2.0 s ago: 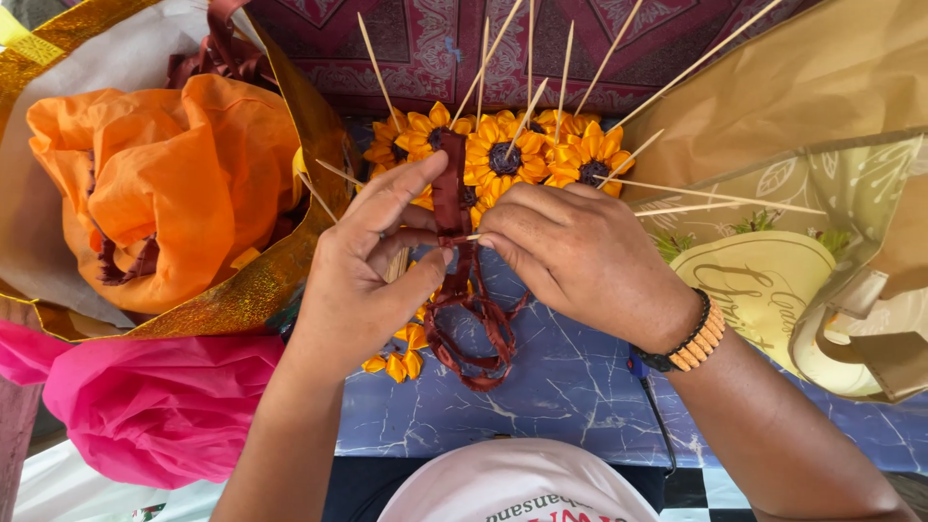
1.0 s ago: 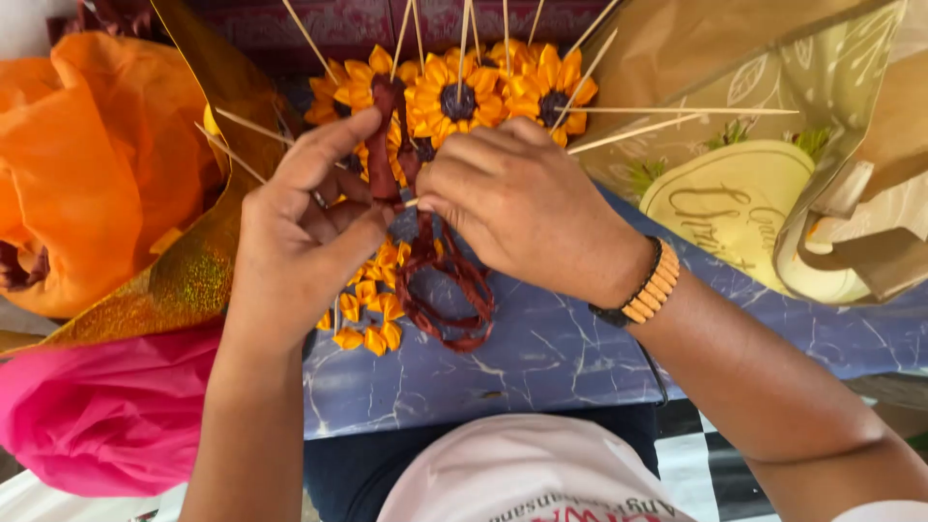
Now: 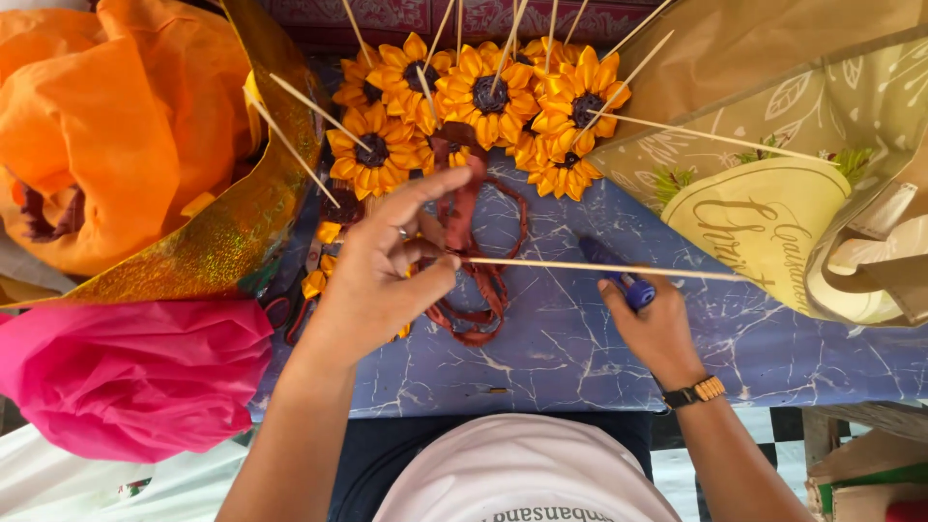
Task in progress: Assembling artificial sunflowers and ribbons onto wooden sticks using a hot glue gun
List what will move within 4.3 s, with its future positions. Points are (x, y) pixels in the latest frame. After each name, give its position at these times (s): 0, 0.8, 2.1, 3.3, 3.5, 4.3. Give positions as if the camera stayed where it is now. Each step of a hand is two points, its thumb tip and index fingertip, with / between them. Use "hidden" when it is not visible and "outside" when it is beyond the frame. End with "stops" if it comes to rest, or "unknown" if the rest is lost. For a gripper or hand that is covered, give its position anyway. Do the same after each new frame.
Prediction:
wooden skewer stick: (602, 267) (573, 272) (507, 227) (604, 295) (610, 298) (629, 285)
long maroon ribbon: (467, 246) (484, 245) (459, 252) (455, 271) (453, 281) (456, 287)
blue hot glue gun: (616, 273) (609, 239) (644, 276) stops
left hand: (452, 262)/(466, 178) (471, 280)/(496, 194) (410, 244)/(410, 159) (445, 308)/(422, 229) (438, 289)/(429, 218) (418, 260)/(463, 192)
right hand: (603, 288)/(616, 295) (596, 239)/(604, 279) (622, 282)/(636, 317) (487, 311)/(476, 303) (492, 324)/(486, 321) (505, 310)/(492, 313)

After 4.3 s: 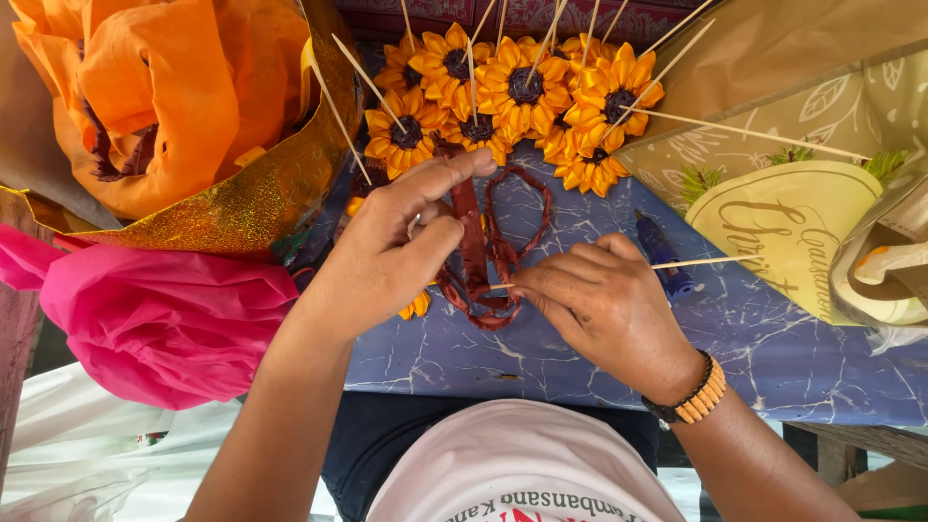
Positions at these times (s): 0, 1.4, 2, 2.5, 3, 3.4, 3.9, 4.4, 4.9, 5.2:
wooden skewer stick: (650, 267) (644, 241) (667, 221) (666, 226) (665, 219) (669, 217) (665, 218) stops
long maroon ribbon: (481, 254) (490, 244) (491, 242) (492, 241) (492, 242) (496, 240) stops
left hand: (448, 224)/(495, 164) (485, 261)/(505, 161) (478, 252)/(487, 136) (479, 253)/(489, 130) (462, 241)/(506, 138) (489, 251)/(520, 157) (501, 258)/(522, 173) (499, 255)/(525, 185) (494, 251)/(531, 194) (493, 249)/(527, 195)
right hand: (526, 284)/(513, 287) (526, 250)/(530, 250) (525, 247)/(515, 241) (516, 253)/(514, 246) (516, 249)/(516, 242) (521, 241)/(521, 241) (527, 236)/(532, 243) (528, 236)/(534, 237) (522, 242)/(534, 244) (519, 247)/(523, 245)

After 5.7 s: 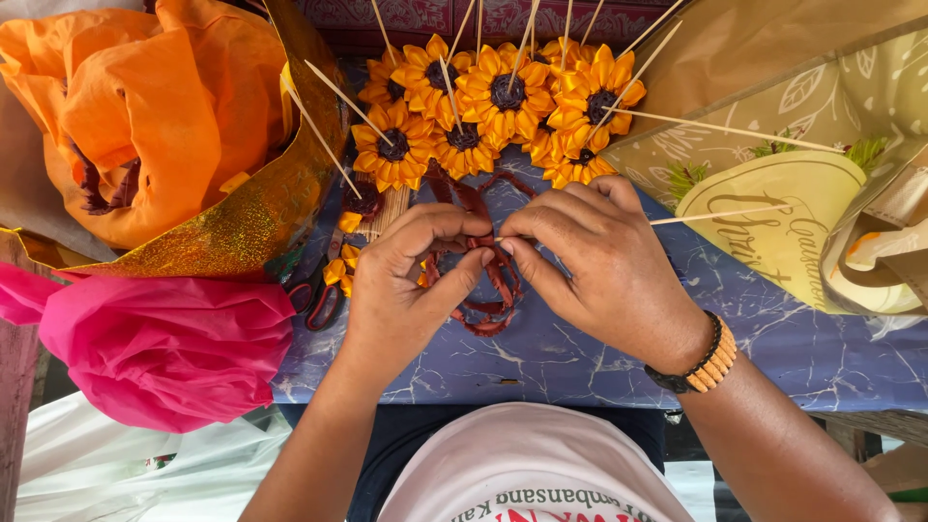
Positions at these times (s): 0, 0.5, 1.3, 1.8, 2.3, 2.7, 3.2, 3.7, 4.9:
wooden skewer stick: (652, 222) (653, 229) (659, 242) (686, 226) (694, 202) (515, 127) (482, 166) (505, 198) (536, 211)
long maroon ribbon: (487, 249) (483, 247) (477, 244) (481, 244) (486, 205) (501, 263) (498, 272) (506, 270) (496, 207)
blue hot glue gun: (664, 264) (664, 264) (664, 264) (664, 264) (664, 264) (664, 264) (644, 278) (617, 302) (590, 295)
left hand: (485, 253)/(486, 231) (478, 261)/(478, 233) (476, 255)/(480, 204) (479, 258)/(472, 205) (518, 256)/(522, 254) (504, 236)/(507, 228) (503, 230)/(516, 224) (526, 232)/(533, 228) (537, 244)/(545, 243)
right hand: (506, 240)/(508, 242) (503, 246)/(504, 250) (500, 251)/(497, 247) (518, 246)/(515, 244) (544, 241)/(523, 237) (652, 291)/(704, 248) (626, 282)/(633, 292) (612, 298)/(622, 313) (584, 292)/(605, 322)

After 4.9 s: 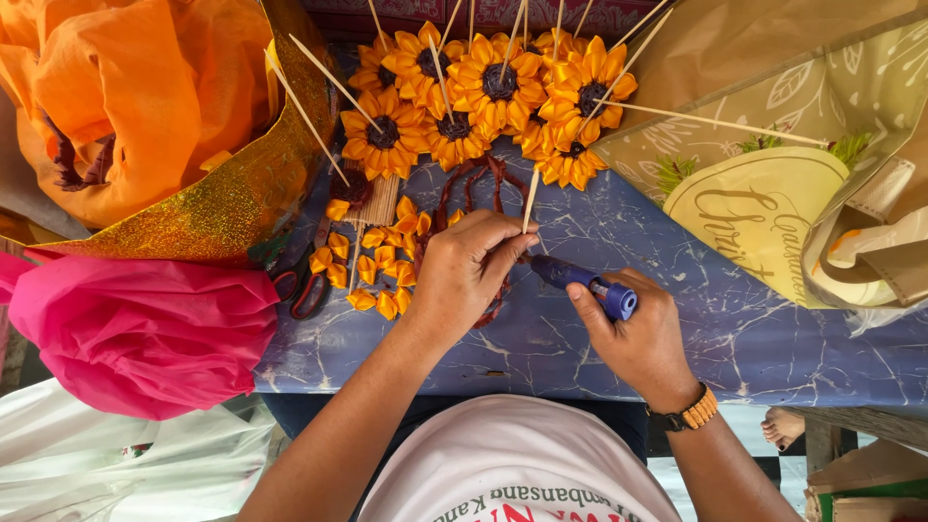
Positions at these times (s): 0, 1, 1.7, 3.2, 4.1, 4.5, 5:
wooden skewer stick: (531, 200) (543, 195) (539, 203) (643, 243) (596, 292) (610, 283) (614, 278)
long maroon ribbon: (490, 196) (489, 195) (487, 195) (485, 197) (478, 253) (460, 252) (462, 247)
blue hot glue gun: (583, 283) (576, 295) (584, 283) (595, 250) stops
left hand: (530, 234)/(538, 233) (534, 237)/(535, 239) (537, 239)/(544, 238) (547, 268)/(559, 251) (471, 238)/(462, 207) (439, 198)/(452, 191) (445, 228)/(461, 184)
right hand: (576, 284)/(596, 314) (561, 299)/(586, 313) (573, 288)/(592, 305) (605, 308)/(630, 304) (571, 298)/(570, 299) (588, 294)/(586, 289) (595, 287)/(593, 282)

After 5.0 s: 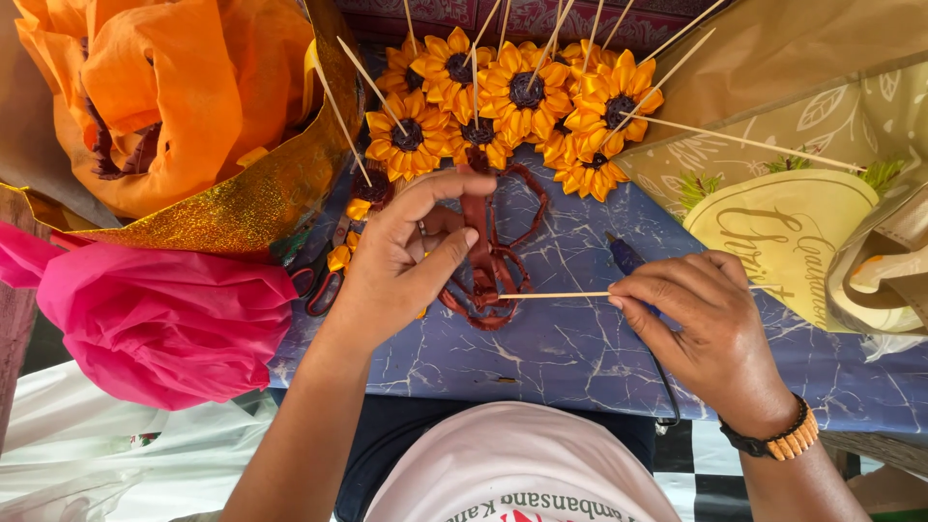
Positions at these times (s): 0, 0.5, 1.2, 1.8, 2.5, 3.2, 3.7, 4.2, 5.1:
wooden skewer stick: (635, 291) (620, 275) (594, 226) (590, 279) (602, 286) (515, 278) (534, 262) (617, 278) (637, 276)
long maroon ribbon: (487, 254) (495, 246) (480, 237) (502, 246) (500, 245) (494, 244) (471, 242) (488, 247) (477, 258)
blue hot glue gun: (626, 258) (626, 258) (653, 279) (641, 264) (586, 265) (591, 291) (667, 263) (670, 272) (670, 272)
left hand: (471, 234)/(491, 191) (496, 280)/(497, 174) (473, 247)/(452, 149) (495, 279)/(494, 170) (494, 283)/(502, 173) (482, 281)/(496, 172) (420, 273)/(400, 165) (483, 285)/(465, 178) (452, 228)/(464, 179)
right hand: (615, 300)/(614, 295) (623, 283)/(620, 279) (625, 296)/(640, 281) (607, 276)/(636, 309) (564, 275)/(609, 307) (578, 300)/(605, 327) (643, 280)/(664, 263) (551, 305)/(553, 287) (521, 297)/(521, 297)

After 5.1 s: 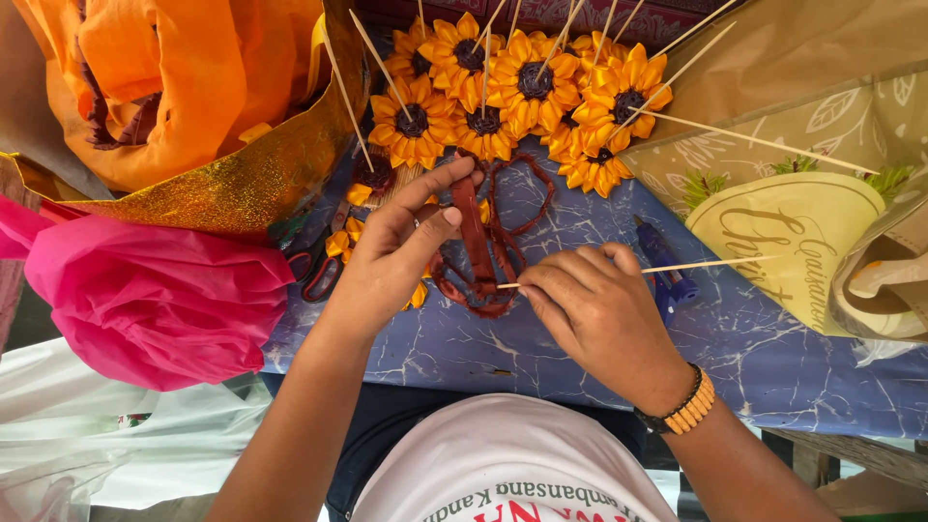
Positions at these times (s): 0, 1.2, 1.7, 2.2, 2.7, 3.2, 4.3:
wooden skewer stick: (642, 271) (663, 255) (662, 252) (664, 252) (660, 247) (662, 257) (679, 245)
long maroon ribbon: (481, 246) (500, 242) stops
left hand: (458, 214)/(472, 165) (486, 274)/(516, 183) (490, 270)/(510, 172) (487, 268)/(508, 173) (492, 268)/(509, 174) (494, 267)/(511, 180) (486, 265)/(514, 195)
right hand: (524, 289)/(524, 288) (537, 265)/(537, 267) (542, 264)/(541, 268) (529, 266)/(531, 267) (518, 274)/(528, 267) (512, 275)/(529, 271) (538, 259)/(535, 267)

